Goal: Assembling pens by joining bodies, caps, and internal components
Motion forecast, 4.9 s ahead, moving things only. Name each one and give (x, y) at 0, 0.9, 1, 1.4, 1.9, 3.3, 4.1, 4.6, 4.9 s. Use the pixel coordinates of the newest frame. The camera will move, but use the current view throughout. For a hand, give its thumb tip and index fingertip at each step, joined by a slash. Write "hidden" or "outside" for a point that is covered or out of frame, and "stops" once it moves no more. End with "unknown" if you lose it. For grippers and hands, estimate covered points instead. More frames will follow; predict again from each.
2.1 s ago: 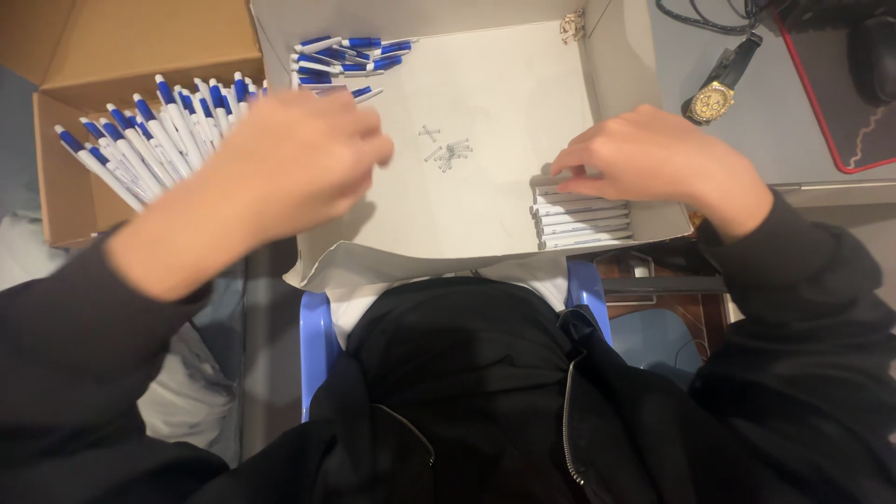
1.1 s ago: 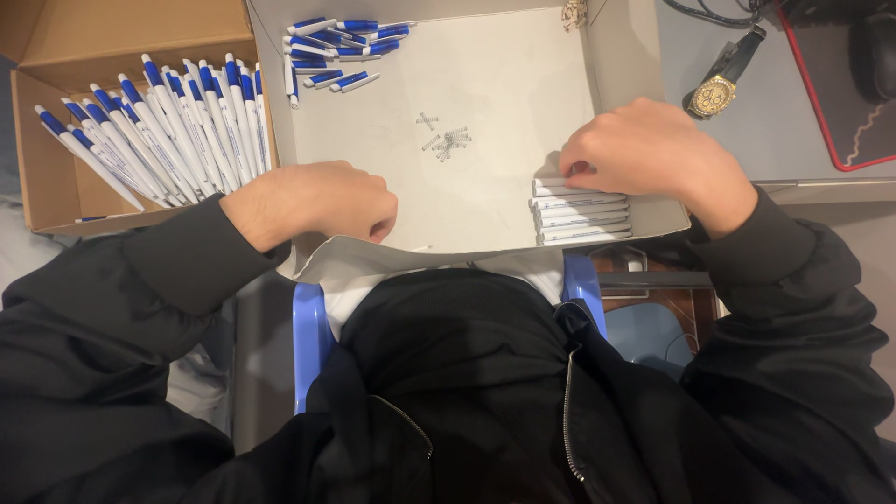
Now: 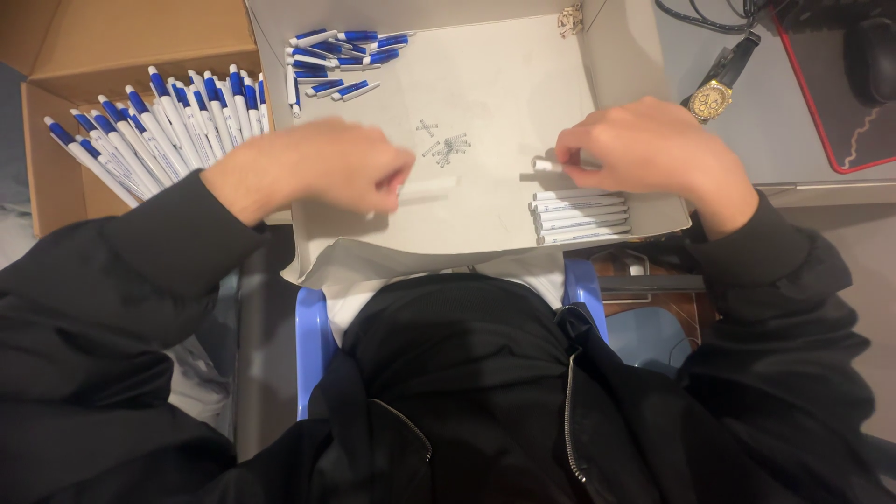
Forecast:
white pen barrel: (571, 167) (568, 153) (567, 155) (567, 155) (567, 156) (566, 155) (577, 141) (584, 229) (540, 239)
thin white ink refill: (412, 192) (437, 135) (437, 135) (437, 135) (436, 138) (441, 133) (438, 153) (452, 313) (474, 309)
left hand: (384, 201)/(378, 198) (417, 136)/(422, 118) (416, 135)/(419, 120) (413, 133)/(416, 125) (410, 128)/(412, 130) (414, 121)/(420, 121) (424, 118)/(411, 127) (437, 246)/(427, 254) (471, 249)/(469, 247)
right hand: (575, 174)/(578, 172) (561, 146)/(568, 158) (552, 152)/(568, 161) (547, 160)/(568, 163) (546, 161)/(562, 163) (546, 161)/(562, 162) (566, 154)/(562, 146) (562, 237)/(563, 227) (516, 243)/(511, 238)

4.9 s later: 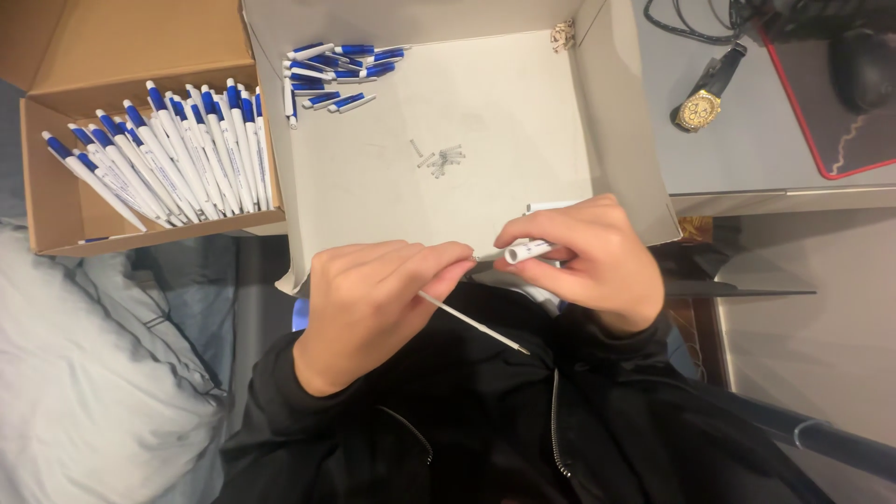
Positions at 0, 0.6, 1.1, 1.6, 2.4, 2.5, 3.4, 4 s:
white pen barrel: (532, 249) (516, 261) (614, 254) (603, 256) (555, 266) (554, 267) (555, 229) (533, 237)
thin white ink refill: (468, 319) (467, 314) (449, 235) (463, 239) (473, 257) (472, 257) (437, 239) (440, 247)
small metal spring: (484, 258) (531, 240) (569, 225) (540, 224) (494, 250) (493, 251) (470, 231) (478, 239)
left hand: (464, 260)/(462, 258) (474, 267)/(479, 261) (421, 242)/(442, 222) (429, 238)/(454, 219) (460, 258)/(488, 238) (459, 257)/(487, 238) (433, 244)/(436, 231) (444, 248)/(452, 236)
right hand: (509, 253)/(504, 248) (498, 264)/(484, 253) (556, 223)/(566, 213) (548, 222)/(553, 215) (511, 240)/(505, 242) (510, 241)/(504, 244) (535, 225)/(520, 211) (517, 237)/(501, 228)

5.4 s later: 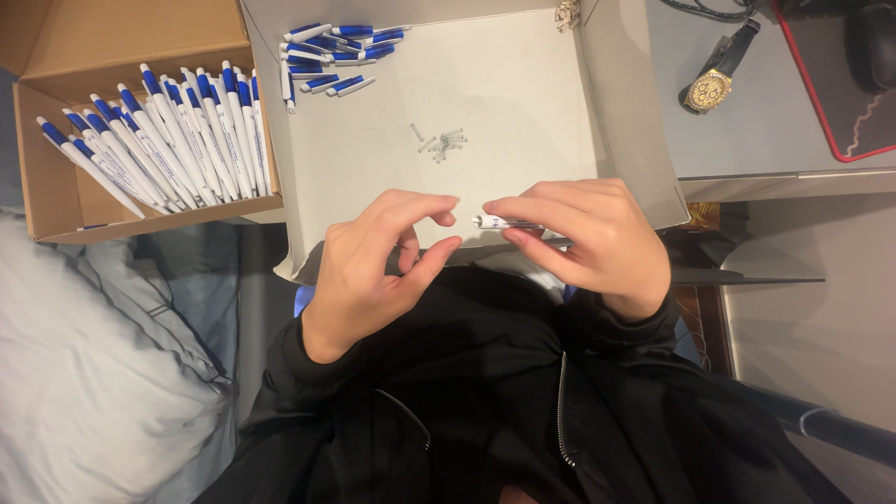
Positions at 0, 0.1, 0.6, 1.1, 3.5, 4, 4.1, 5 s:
white pen barrel: (521, 224) (521, 225) (475, 238) (358, 225) (437, 206) (453, 179) stops
left hand: (451, 237)/(453, 205) (456, 238)/(459, 213) (455, 246)/(459, 238) (341, 238)/(350, 223) (435, 175)/(420, 185) (451, 184)/(431, 166) (451, 186)/(432, 164) (452, 186)/(434, 157)
right hand: (508, 228)/(492, 220) (508, 227)/(490, 220) (517, 227)/(503, 207) (600, 161)/(595, 149) (530, 44)/(528, 43) (491, 171)/(484, 171) (482, 174)/(479, 176) (465, 185)/(448, 178)

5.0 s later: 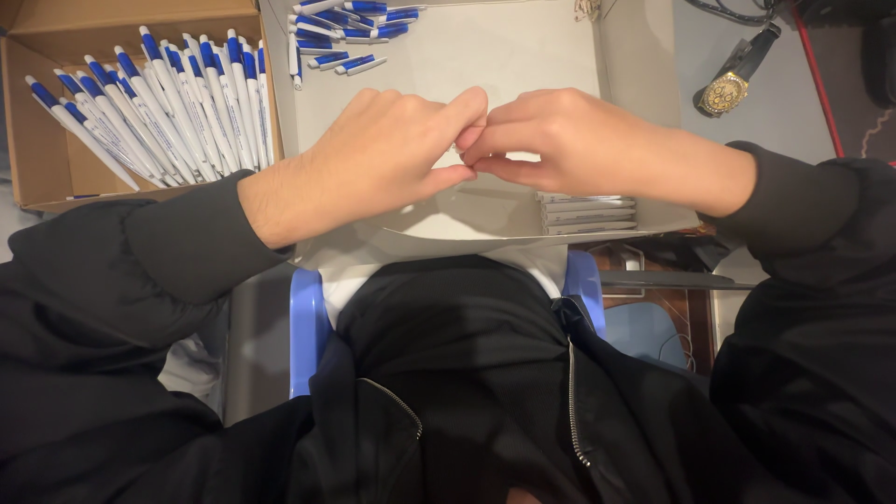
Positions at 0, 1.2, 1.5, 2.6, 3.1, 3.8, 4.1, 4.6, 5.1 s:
white pen barrel: (466, 164) (462, 175) (461, 175) (460, 176) (468, 175) (525, 189) (554, 196) (547, 214) (525, 206)
blue and white pen cap: (360, 64) hidden hidden hidden hidden (439, 150) (471, 193) (486, 205) (492, 203)
left hand: (468, 170)/(454, 137) (335, 52)/(339, 71) (341, 54)/(345, 73) (340, 62)/(359, 65) (355, 64)/(359, 69) (435, 162)/(444, 126) (456, 180)/(446, 193) (481, 215)/(476, 188) (478, 206)/(463, 217)
right hand: (483, 168)/(467, 159) (474, 170)/(454, 155) (477, 170)/(455, 159) (478, 171)/(455, 160) (481, 166)/(474, 164) (536, 144)/(492, 131) (516, 197)/(491, 170) (514, 215)/(491, 186) (506, 224)/(474, 167)

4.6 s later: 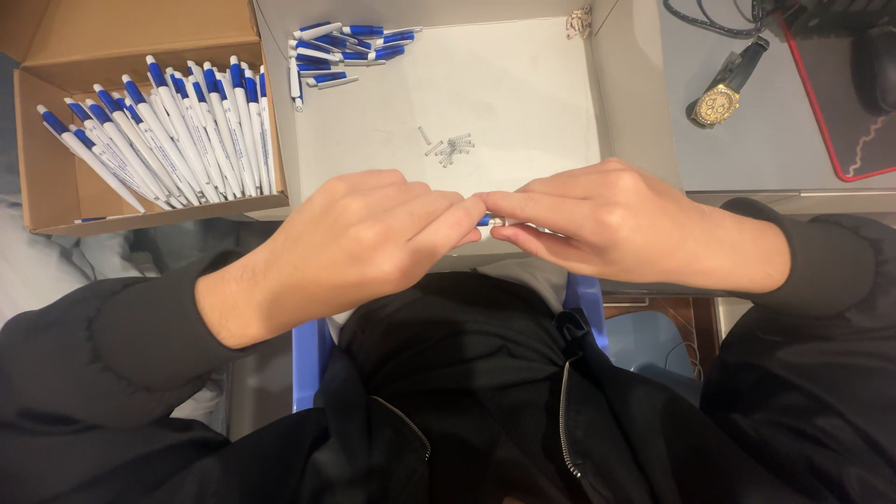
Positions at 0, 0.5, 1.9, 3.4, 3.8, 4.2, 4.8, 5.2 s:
white pen barrel: (539, 228) (517, 221) (518, 239) (536, 243) (527, 252) (526, 254) (519, 242) (519, 245)
blue and white pen cap: (479, 221) (485, 219) (418, 249) (442, 256) (436, 265) (432, 273) (431, 260) (431, 262)
left hand: (474, 231)/(468, 205) (471, 222)/(457, 234) (422, 243)/(452, 221) (456, 253)/(481, 231) (486, 267)/(486, 239) (480, 269)/(496, 247) (471, 258)/(485, 237) (470, 258)/(485, 242)
right hand: (507, 230)/(484, 203) (500, 239)/(467, 184) (574, 233)/(572, 221) (598, 231)/(585, 254) (606, 232)/(595, 262) (608, 241)/(570, 258) (558, 236)/(551, 238) (555, 236)/(544, 238)

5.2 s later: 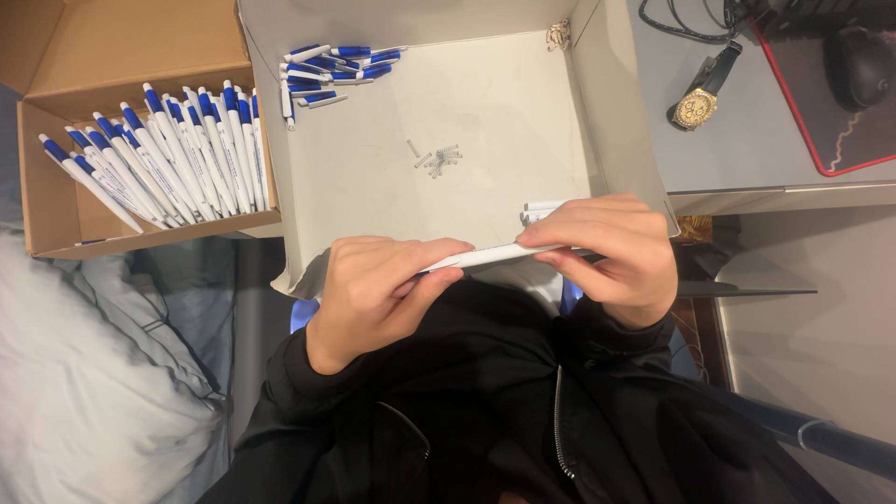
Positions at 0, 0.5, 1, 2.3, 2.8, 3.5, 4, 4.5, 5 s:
right hand: (536, 244)/(525, 246) (541, 250)/(525, 244) (545, 257)/(532, 260) (521, 243)/(512, 240) (527, 250)/(516, 248) (532, 259)/(508, 236) (519, 239)/(506, 237) (524, 252)/(516, 252) (535, 256)/(553, 277)

